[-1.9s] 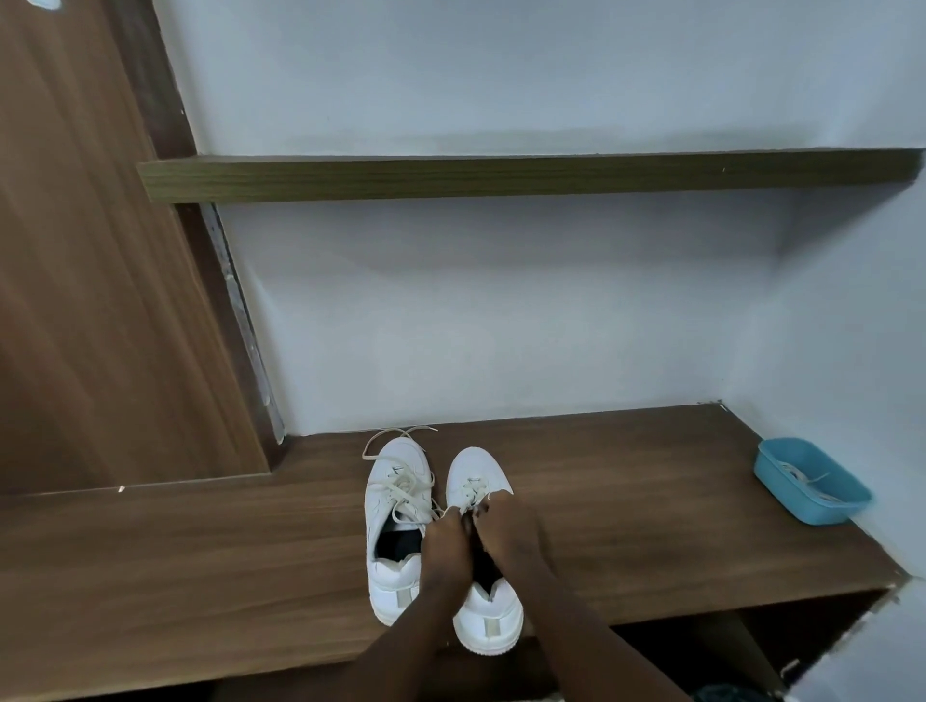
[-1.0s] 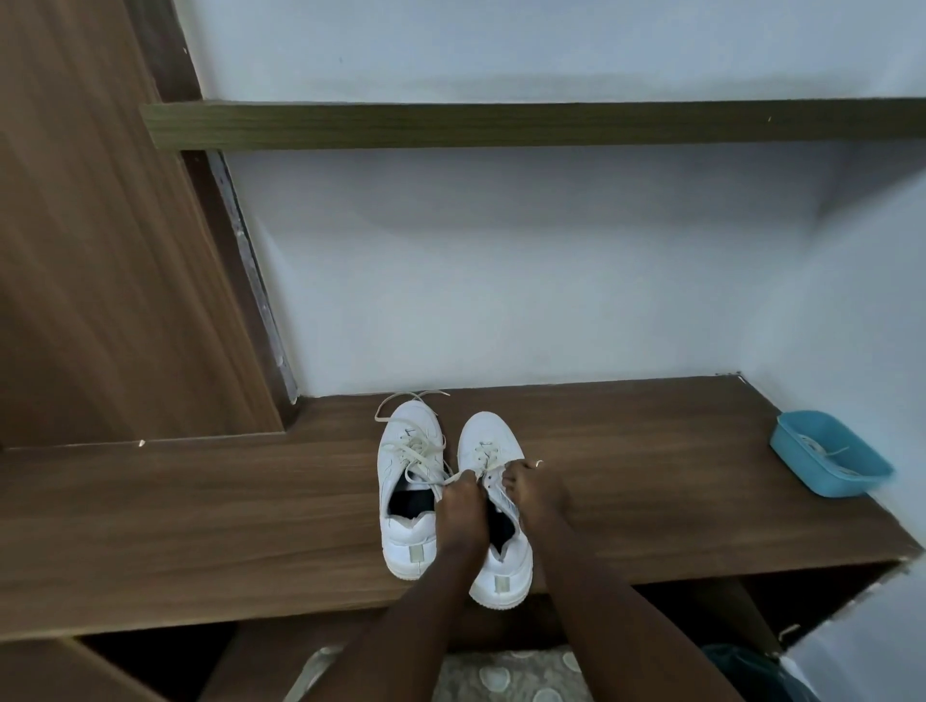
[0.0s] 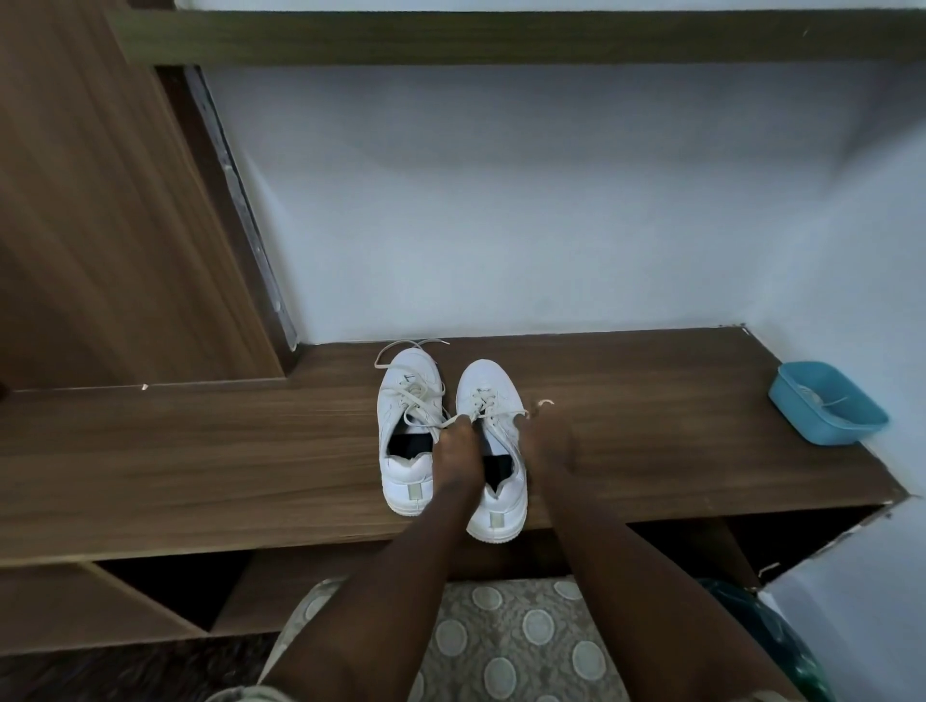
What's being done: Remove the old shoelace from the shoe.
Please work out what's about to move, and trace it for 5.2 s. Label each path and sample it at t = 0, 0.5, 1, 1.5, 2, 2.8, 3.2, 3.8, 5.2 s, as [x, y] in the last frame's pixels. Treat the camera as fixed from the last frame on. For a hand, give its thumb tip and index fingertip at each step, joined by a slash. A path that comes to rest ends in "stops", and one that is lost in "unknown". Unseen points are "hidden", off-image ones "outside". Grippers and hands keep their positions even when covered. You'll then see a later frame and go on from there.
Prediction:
right hand: [518, 418]/[522, 415] [516, 406]/[512, 405] [504, 407]/[501, 401] [560, 417]/[557, 420] [508, 404]/[507, 406] [501, 404]/[498, 406] [539, 411]/[536, 416] [501, 406]/[494, 404] [561, 413]/[555, 411]

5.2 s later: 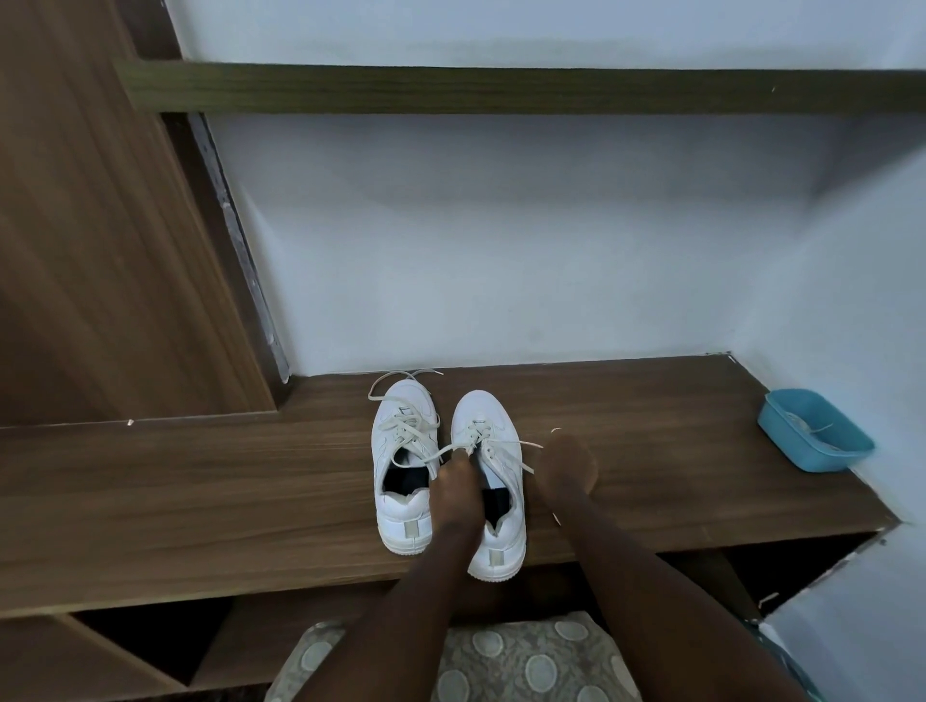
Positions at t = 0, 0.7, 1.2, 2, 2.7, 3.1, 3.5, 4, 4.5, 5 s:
off-white shoelace: [499, 443] [480, 434] [485, 433] [494, 434] [489, 435] [492, 438] [491, 438] [490, 436] [504, 445] [493, 436]
right hand: [557, 444]/[551, 442] [483, 435]/[482, 437] [500, 427]/[502, 436] [521, 424]/[519, 430] [512, 430]/[508, 433] [524, 440]/[518, 428] [520, 433]/[519, 435] [506, 436]/[502, 425] [561, 442]/[561, 446] [512, 432]/[508, 431]

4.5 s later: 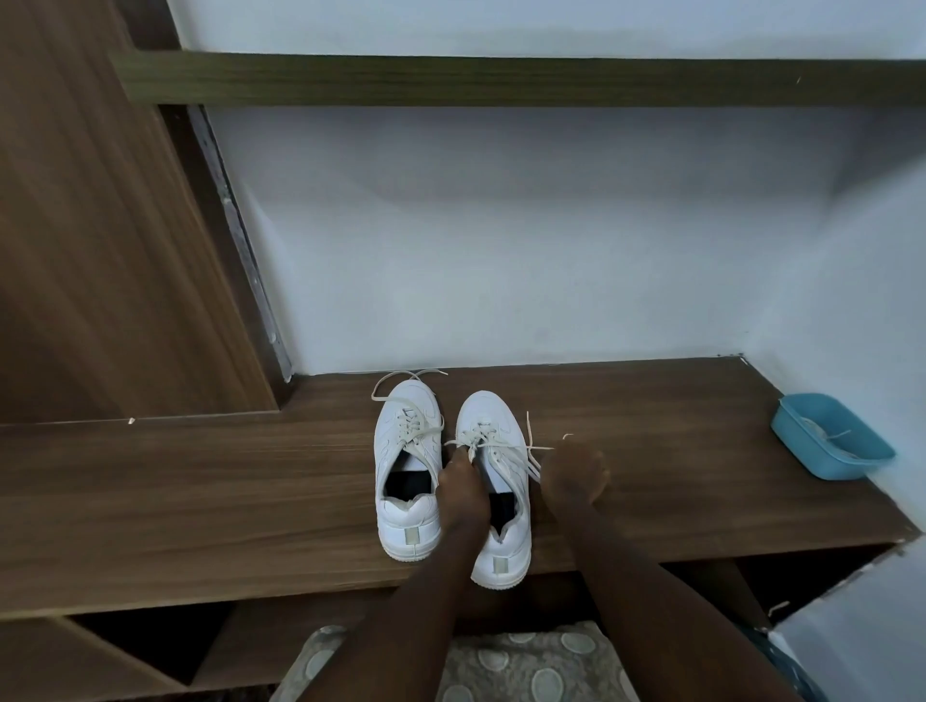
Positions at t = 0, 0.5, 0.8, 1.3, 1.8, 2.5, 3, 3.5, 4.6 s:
off-white shoelace: [509, 449] [498, 440] [509, 449] [498, 442] [509, 441] [527, 461] [525, 452] [512, 447] [511, 444]
left hand: [461, 463]/[465, 458] [461, 462]/[467, 459] [463, 462]/[469, 460] [465, 458]/[471, 458] [462, 460]/[468, 461] [462, 461]/[466, 459] [475, 453]/[473, 459] [481, 435]/[483, 435] [479, 471]/[476, 469]
right hand: [569, 447]/[569, 451] [518, 436]/[514, 434] [567, 450]/[567, 451] [516, 437]/[512, 435] [544, 446]/[544, 442] [567, 449]/[569, 449] [489, 458]/[505, 466] [516, 465]/[515, 467] [517, 459]/[516, 459]

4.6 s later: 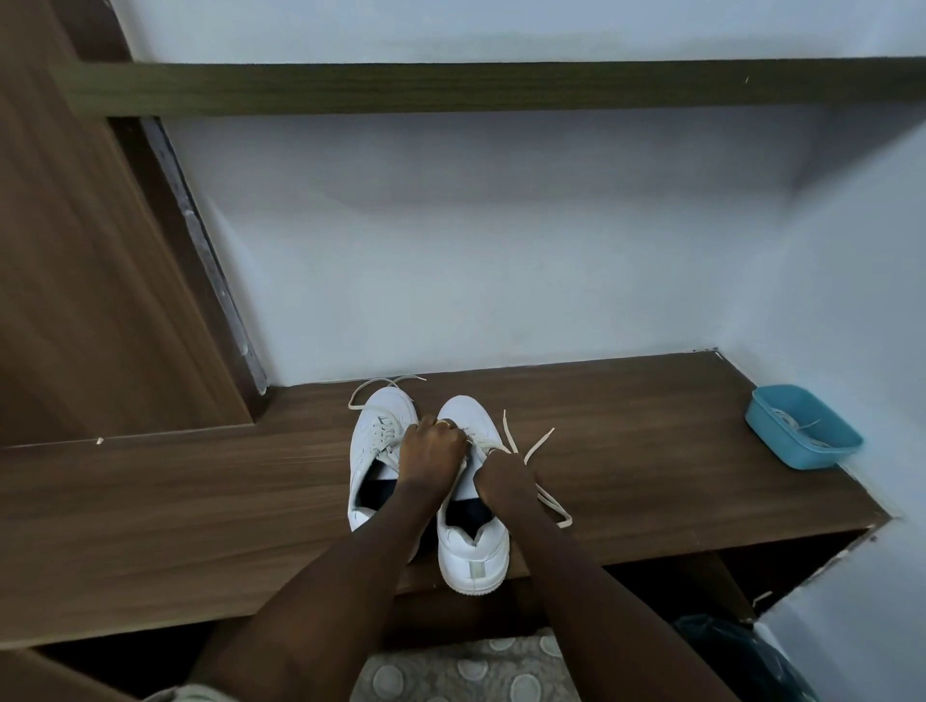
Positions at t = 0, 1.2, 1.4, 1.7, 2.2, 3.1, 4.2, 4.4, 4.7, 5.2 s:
off-white shoelace: [486, 447] [481, 448] [485, 448] [478, 447] [485, 449] [480, 448] [471, 444] [463, 444] stops
left hand: [455, 476]/[452, 475] [425, 440]/[432, 422] [445, 488]/[453, 474] [419, 441]/[426, 439] [443, 481]/[449, 474] [440, 438]/[447, 443] [423, 451]/[432, 451] [393, 433]/[405, 432] [438, 448]/[439, 443] [407, 434]/[414, 433]

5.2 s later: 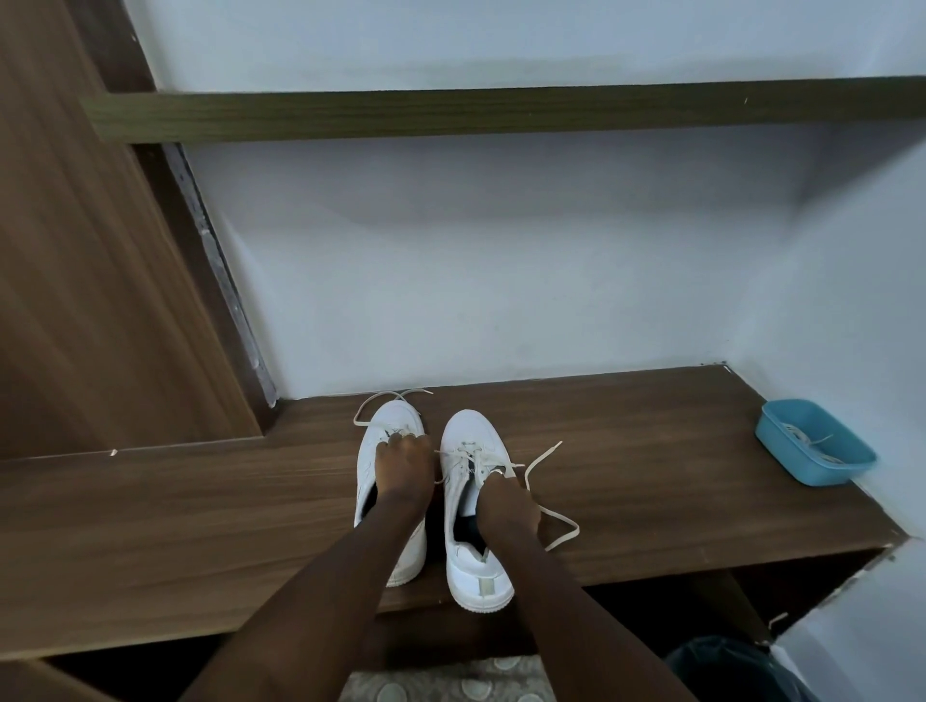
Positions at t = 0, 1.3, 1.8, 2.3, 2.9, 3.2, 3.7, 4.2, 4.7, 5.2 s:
off-white shoelace: [469, 459] [470, 457] [479, 460] [485, 463] [480, 456] [489, 458] stops
left hand: [413, 448]/[420, 447] [428, 443]/[431, 433] [457, 453]/[464, 451] [465, 454]/[480, 440] [423, 443]/[425, 447] [451, 459]/[461, 455] [466, 460]/[469, 463] [470, 447]/[479, 432] [448, 443]/[454, 437] [456, 480]/[462, 476]
right hand: [499, 489]/[496, 479] [502, 489]/[502, 472] [500, 487]/[501, 471] [501, 488]/[503, 471] [515, 488]/[512, 474] [514, 488]/[511, 475] [514, 487]/[513, 471] stops

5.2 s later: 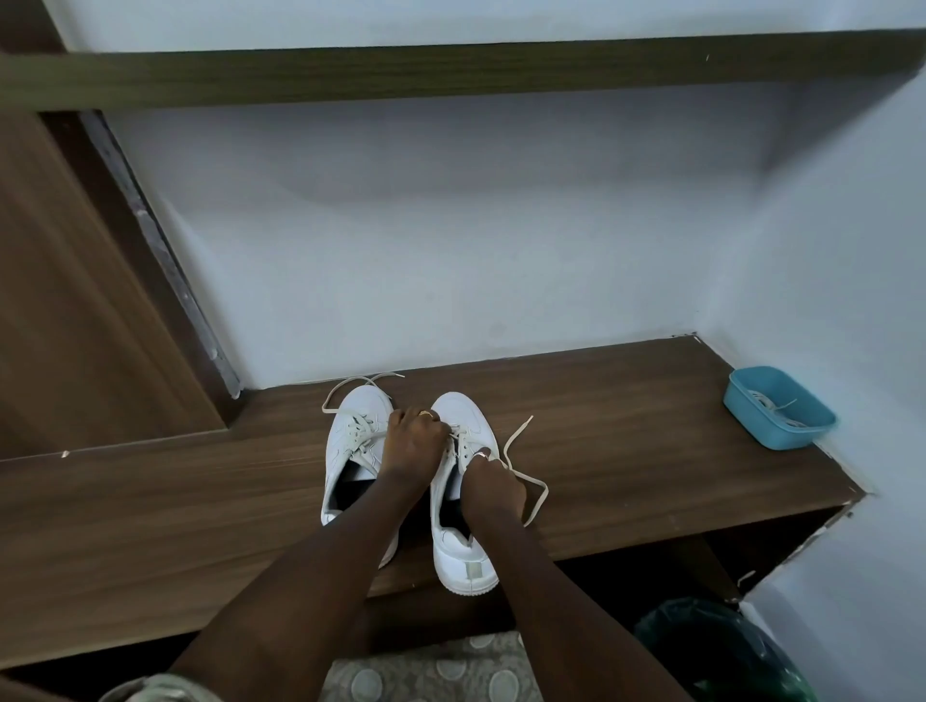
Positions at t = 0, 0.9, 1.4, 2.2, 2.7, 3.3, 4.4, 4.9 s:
off-white shoelace: [460, 440] [458, 438] [466, 443] [464, 442] [441, 438] [451, 437] stops
left hand: [428, 463]/[433, 459] [410, 476]/[423, 459] [436, 452]/[446, 453] [434, 456]/[442, 453] [388, 431]/[394, 436] [404, 469]/[410, 462] [396, 472]/[404, 458] [434, 457]/[438, 460]

